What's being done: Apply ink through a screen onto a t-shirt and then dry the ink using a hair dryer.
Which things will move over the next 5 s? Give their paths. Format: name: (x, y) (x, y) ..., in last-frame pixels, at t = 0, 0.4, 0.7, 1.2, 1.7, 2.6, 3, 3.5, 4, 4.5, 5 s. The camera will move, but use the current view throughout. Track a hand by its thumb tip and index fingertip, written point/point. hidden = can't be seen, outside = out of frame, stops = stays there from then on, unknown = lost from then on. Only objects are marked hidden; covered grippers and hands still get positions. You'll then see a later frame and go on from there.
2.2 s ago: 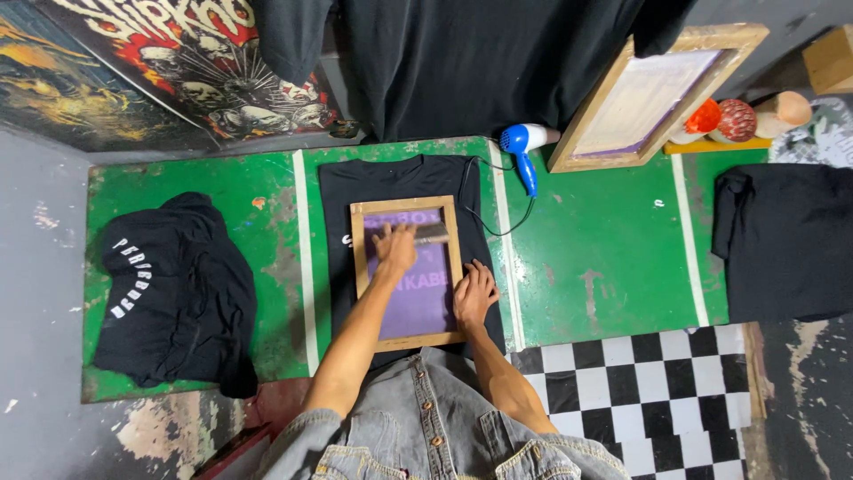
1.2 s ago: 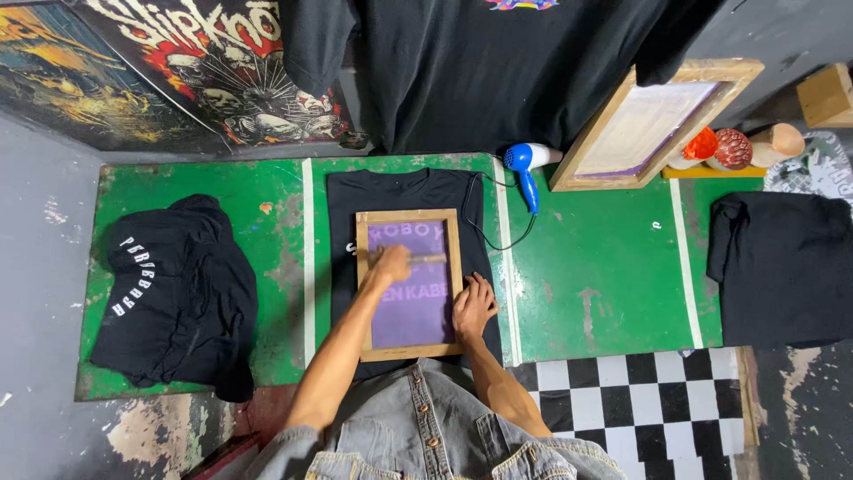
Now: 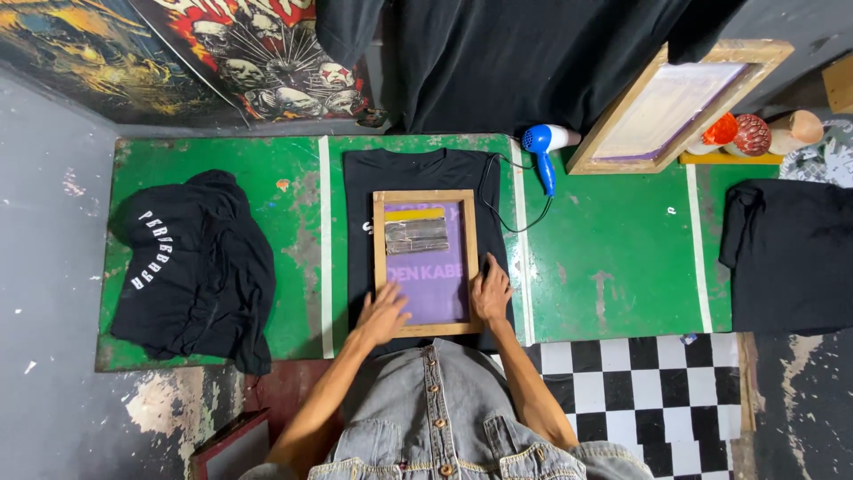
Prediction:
wooden frame with purple screen: (425, 263) (429, 263) (427, 262) (425, 259) (425, 258) (422, 259) (423, 257) (419, 263) (413, 270) (439, 288) (557, 265)
left hand: (410, 315)/(407, 300) (416, 339)/(409, 323) (409, 336)/(409, 320) (409, 334)/(402, 323) (407, 332)/(400, 324) (407, 336)/(406, 323) (410, 331)/(401, 320) (387, 259)/(371, 247) (377, 263)/(363, 254) (396, 291)/(385, 287) (523, 266)/(510, 264)
right hand: (481, 272)/(487, 254) (453, 347)/(464, 302) (465, 340)/(467, 321) (458, 337)/(466, 320) (456, 333)/(467, 308) (459, 337)/(462, 322) (462, 308)/(468, 289) (457, 276)/(476, 261) (453, 282)/(471, 266) (496, 292)/(505, 280) (611, 273)/(621, 261)

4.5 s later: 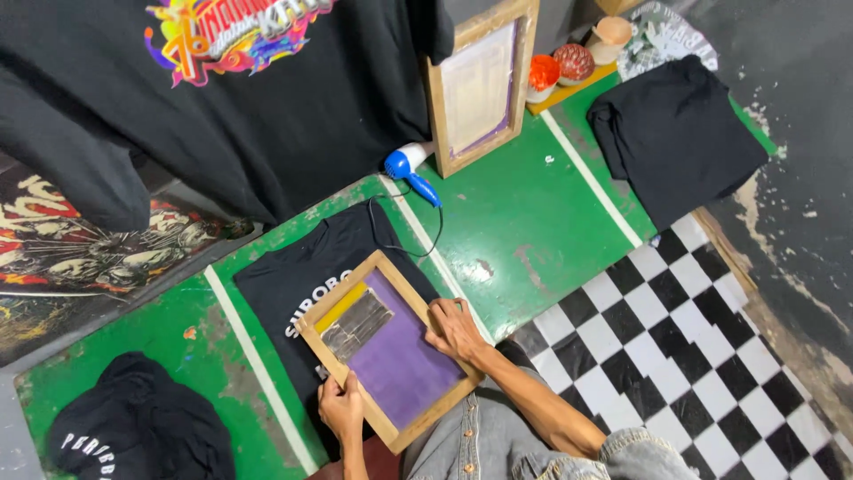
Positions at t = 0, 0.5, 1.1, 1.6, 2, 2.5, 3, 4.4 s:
wooden frame with purple screen: (389, 349) (491, 264) (539, 226) (537, 228) (537, 224) (538, 213) stops
blue and white hair dryer: (405, 164) (405, 164) (405, 164) (405, 164) (405, 164) (406, 153) (399, 155) (430, 295)
left hand: (351, 376)/(341, 377) (450, 288)/(439, 292) (490, 245)/(474, 243) (493, 244)/(475, 244) (491, 245)/(477, 250) (450, 262)/(444, 264) (424, 303)/(420, 299) (470, 313)/(456, 298)
right hand: (428, 331)/(431, 315) (526, 251)/(528, 235) (569, 219)/(573, 206) (567, 219)/(569, 208) (561, 212)/(568, 197) (433, 188)/(438, 172) (407, 189)/(414, 176) (467, 319)/(447, 300)

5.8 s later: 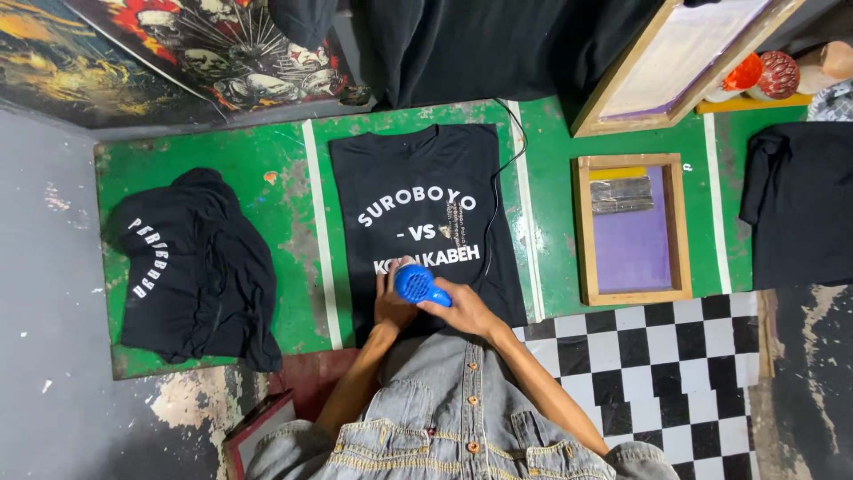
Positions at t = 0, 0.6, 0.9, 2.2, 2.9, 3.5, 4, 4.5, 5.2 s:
blue and white hair dryer: (416, 284) (424, 292) (482, 251) (397, 288) (478, 244) (520, 237) (454, 266) (474, 251) (518, 222)
left hand: (424, 292)/(418, 265) (419, 287)/(413, 258) (397, 279)/(384, 252) (462, 293)/(470, 267) (447, 285)/(443, 260) (425, 250)/(423, 223) (453, 272)/(457, 243) (464, 286)/(467, 258) (434, 272)/(435, 244)
right hand: (414, 307)/(429, 302) (432, 309)/(445, 302) (471, 274)/(485, 278) (407, 306)/(419, 299) (465, 265)/(476, 270) (499, 256)/(509, 268) (454, 288)/(463, 283) (462, 272)/(472, 276) (502, 239)/(508, 246)

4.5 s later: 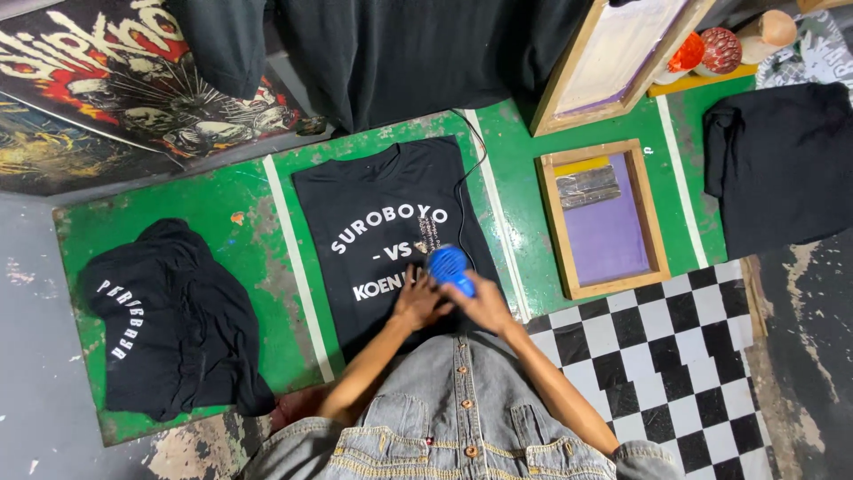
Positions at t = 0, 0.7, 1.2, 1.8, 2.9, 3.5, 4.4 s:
blue and white hair dryer: (449, 267) (489, 234) (445, 235) (374, 258) (448, 221) (404, 249) (414, 247)
left hand: (450, 301)/(449, 272) (419, 290)/(417, 262) (392, 268)/(384, 243) (395, 272)/(390, 241) (395, 250)/(386, 223) (429, 247)/(425, 217) (401, 228)/(417, 211)
right hand: (442, 288)/(453, 291) (477, 251)/(485, 257) (437, 253)/(450, 258) (375, 280)/(393, 280) (437, 240)/(445, 248) (398, 269)/(414, 274) (406, 268)/(418, 270)

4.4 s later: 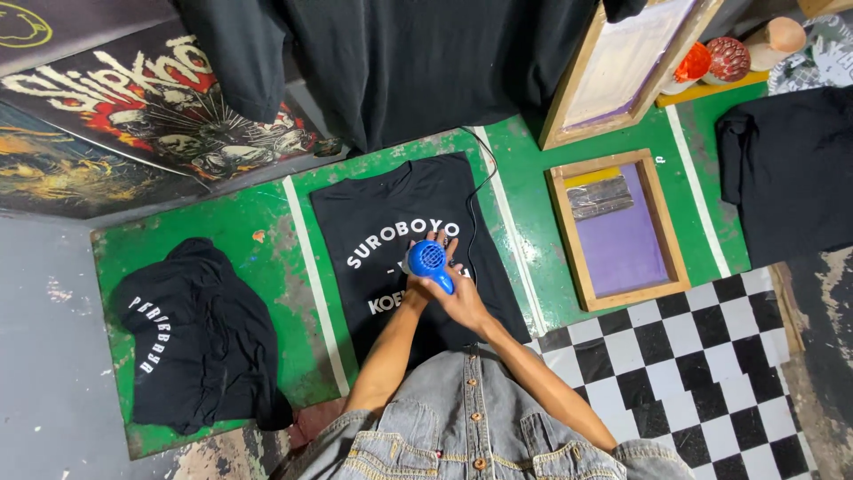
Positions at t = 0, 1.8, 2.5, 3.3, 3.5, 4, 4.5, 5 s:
blue and white hair dryer: (428, 260) (426, 266) (468, 252) (546, 230) (438, 270) (546, 236) (425, 291) (544, 231)
left hand: (417, 244)/(432, 228) (470, 263)/(463, 233) (445, 259)/(434, 235) (439, 252)/(429, 230) (469, 264)/(466, 239) (405, 263)/(396, 240) (466, 269)/(464, 244) (431, 250)/(425, 228)
right hand: (421, 280)/(432, 282) (423, 283)/(435, 291) (456, 269)/(466, 281) (527, 244)/(525, 259) (433, 285)/(446, 293) (527, 249)/(524, 264) (427, 313)/(441, 315) (524, 245)/(525, 259)

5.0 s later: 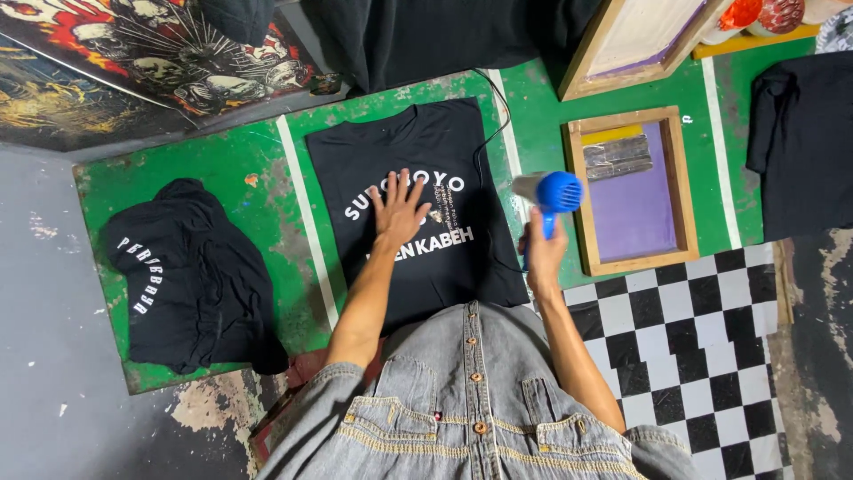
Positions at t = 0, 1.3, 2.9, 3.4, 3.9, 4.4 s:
blue and white hair dryer: (554, 193) (448, 226) (445, 192) (506, 180) (395, 236) (526, 200)
left hand: (428, 205)/(422, 180) (473, 222)/(468, 199) (430, 208)/(429, 183) (391, 215)/(379, 192) (440, 237)/(438, 211) (422, 247)/(413, 222)
right hand: (531, 208)/(530, 222) (444, 246)/(453, 251) (437, 217)/(446, 216) (483, 200)/(487, 210) (403, 257)/(413, 255) (508, 216)/(512, 228)

